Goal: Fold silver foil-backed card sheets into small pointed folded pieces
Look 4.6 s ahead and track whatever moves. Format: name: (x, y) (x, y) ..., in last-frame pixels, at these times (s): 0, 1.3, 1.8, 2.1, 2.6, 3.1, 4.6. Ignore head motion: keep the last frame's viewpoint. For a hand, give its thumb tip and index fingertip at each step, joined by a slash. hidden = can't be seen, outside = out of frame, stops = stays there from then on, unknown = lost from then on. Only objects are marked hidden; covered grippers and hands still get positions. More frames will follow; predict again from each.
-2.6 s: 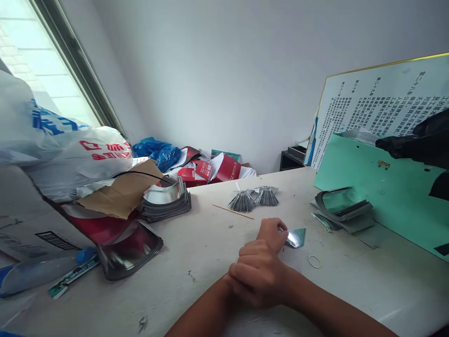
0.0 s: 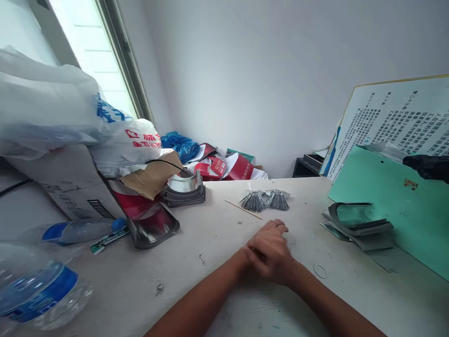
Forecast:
silver foil-backed card sheet: hidden (155, 221) (224, 248) (237, 272) (238, 267) (235, 262) (227, 275)
left hand: (287, 234)/(286, 232) (177, 229)/(180, 235) (215, 237)/(216, 233) (208, 256)/(225, 242) (223, 279)/(227, 269) (226, 277)/(236, 264) (212, 285)/(229, 275)
right hand: (248, 247)/(252, 258) (241, 257)/(243, 266) (243, 238)/(241, 242) (240, 256)/(244, 256) (245, 245)/(248, 227) (237, 249)/(236, 244) (223, 271)/(226, 260)

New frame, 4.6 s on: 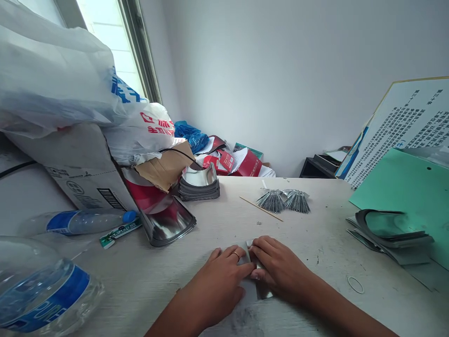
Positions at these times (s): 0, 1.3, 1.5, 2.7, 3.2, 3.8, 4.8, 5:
silver foil-backed card sheet: (254, 279) (251, 275) (251, 274) (251, 274) (250, 274) (251, 274) (254, 266) (255, 269)
left hand: (238, 290)/(255, 280) (234, 287)/(252, 266) (233, 290)/(253, 268) (228, 296)/(251, 266) (227, 295)/(252, 266) (227, 289)/(252, 267) (229, 291)/(257, 279) (227, 287)/(256, 281)
right hand: (250, 275)/(251, 263) (262, 294)/(248, 257) (266, 292)/(248, 261) (259, 298)/(247, 257) (258, 297)/(248, 256) (259, 296)/(247, 249) (257, 298)/(251, 238) (258, 277)/(253, 234)

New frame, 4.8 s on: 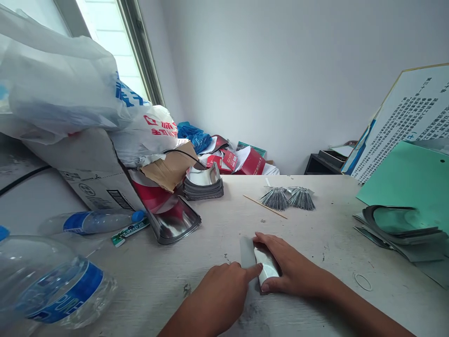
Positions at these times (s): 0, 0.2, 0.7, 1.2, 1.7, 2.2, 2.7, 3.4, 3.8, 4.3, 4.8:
silver foil-backed card sheet: (258, 263) (259, 265) (259, 271) (263, 273) (261, 269) (264, 267) stops
left hand: (234, 287)/(261, 276) (232, 283)/(260, 278) (235, 284)/(261, 278) (243, 284)/(264, 278) (243, 276)/(261, 278) (251, 270)/(260, 279) (257, 269)/(258, 261) (255, 270)/(259, 268) (256, 271)/(261, 266) (258, 275)/(263, 263) (259, 276)/(264, 264)
right hand: (262, 294)/(255, 236) (262, 274)/(256, 232) (262, 278)/(252, 250) (263, 279)/(251, 253) (263, 275)/(258, 269) (271, 264)/(269, 273) (273, 258)/(273, 267) (275, 259)/(271, 260) (275, 262)/(270, 257) (278, 268)/(266, 249) (280, 274)/(268, 242)

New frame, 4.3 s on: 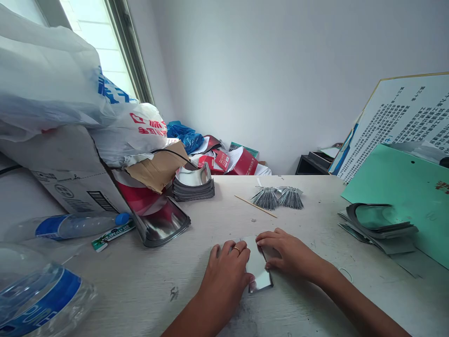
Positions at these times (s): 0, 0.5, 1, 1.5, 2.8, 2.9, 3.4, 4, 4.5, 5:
silver foil-backed card sheet: (257, 267) (256, 266) (256, 266) (255, 267) (248, 263) (247, 259) (246, 255) (245, 256) (243, 258) (240, 258)
left hand: (248, 275)/(252, 263) (249, 276)/(254, 264) (247, 274)/(252, 261) (248, 275)/(252, 261) (244, 265)/(247, 257) (245, 265)/(247, 254) (244, 269)/(250, 252) (238, 272)/(250, 247) (228, 275)/(245, 247) (224, 280)/(243, 246)
right hand: (268, 268)/(256, 249) (269, 273)/(258, 242) (266, 268)/(257, 242) (266, 271)/(256, 247) (267, 270)/(259, 260) (266, 274)/(258, 267) (263, 273)/(253, 269) (270, 271)/(258, 273) (271, 268)/(261, 270) (271, 262)/(264, 267)

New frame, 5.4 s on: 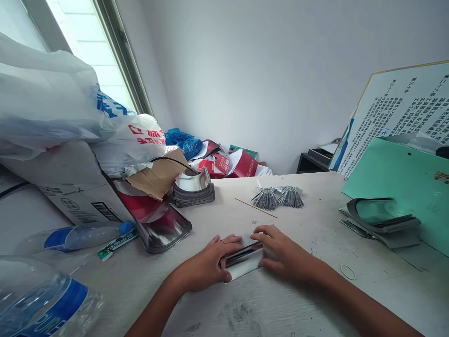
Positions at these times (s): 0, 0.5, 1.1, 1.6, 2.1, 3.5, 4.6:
silver foil-backed card sheet: (243, 257) (251, 249) (250, 250) (250, 245) (250, 245) stops
left hand: (230, 280)/(247, 249) (239, 255)/(243, 257) (239, 255)/(241, 258) (238, 251)/(238, 253) (235, 254)/(237, 253) (231, 256)/(240, 256) (230, 256)/(239, 259)
right hand: (263, 266)/(249, 242) (266, 254)/(263, 253) (267, 255)/(266, 255) (266, 248)/(265, 248) (270, 246)/(266, 248) (275, 247)/(269, 248) (273, 247)/(273, 255)

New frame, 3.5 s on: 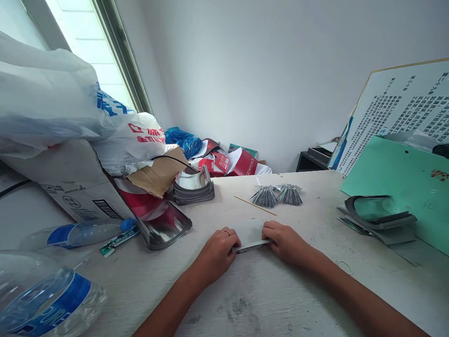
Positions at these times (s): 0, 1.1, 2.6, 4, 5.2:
silver foil-backed card sheet: (251, 242) (251, 239) (251, 241) (252, 239) (247, 263)
left hand: (231, 253)/(239, 252) (229, 253)/(238, 256) (226, 253)/(237, 253) (233, 249)/(235, 257) (242, 250)/(240, 246)
right hand: (273, 243)/(267, 245) (271, 244)/(272, 251) (276, 248)/(267, 251) (274, 246)/(275, 253) (272, 276)/(259, 288)

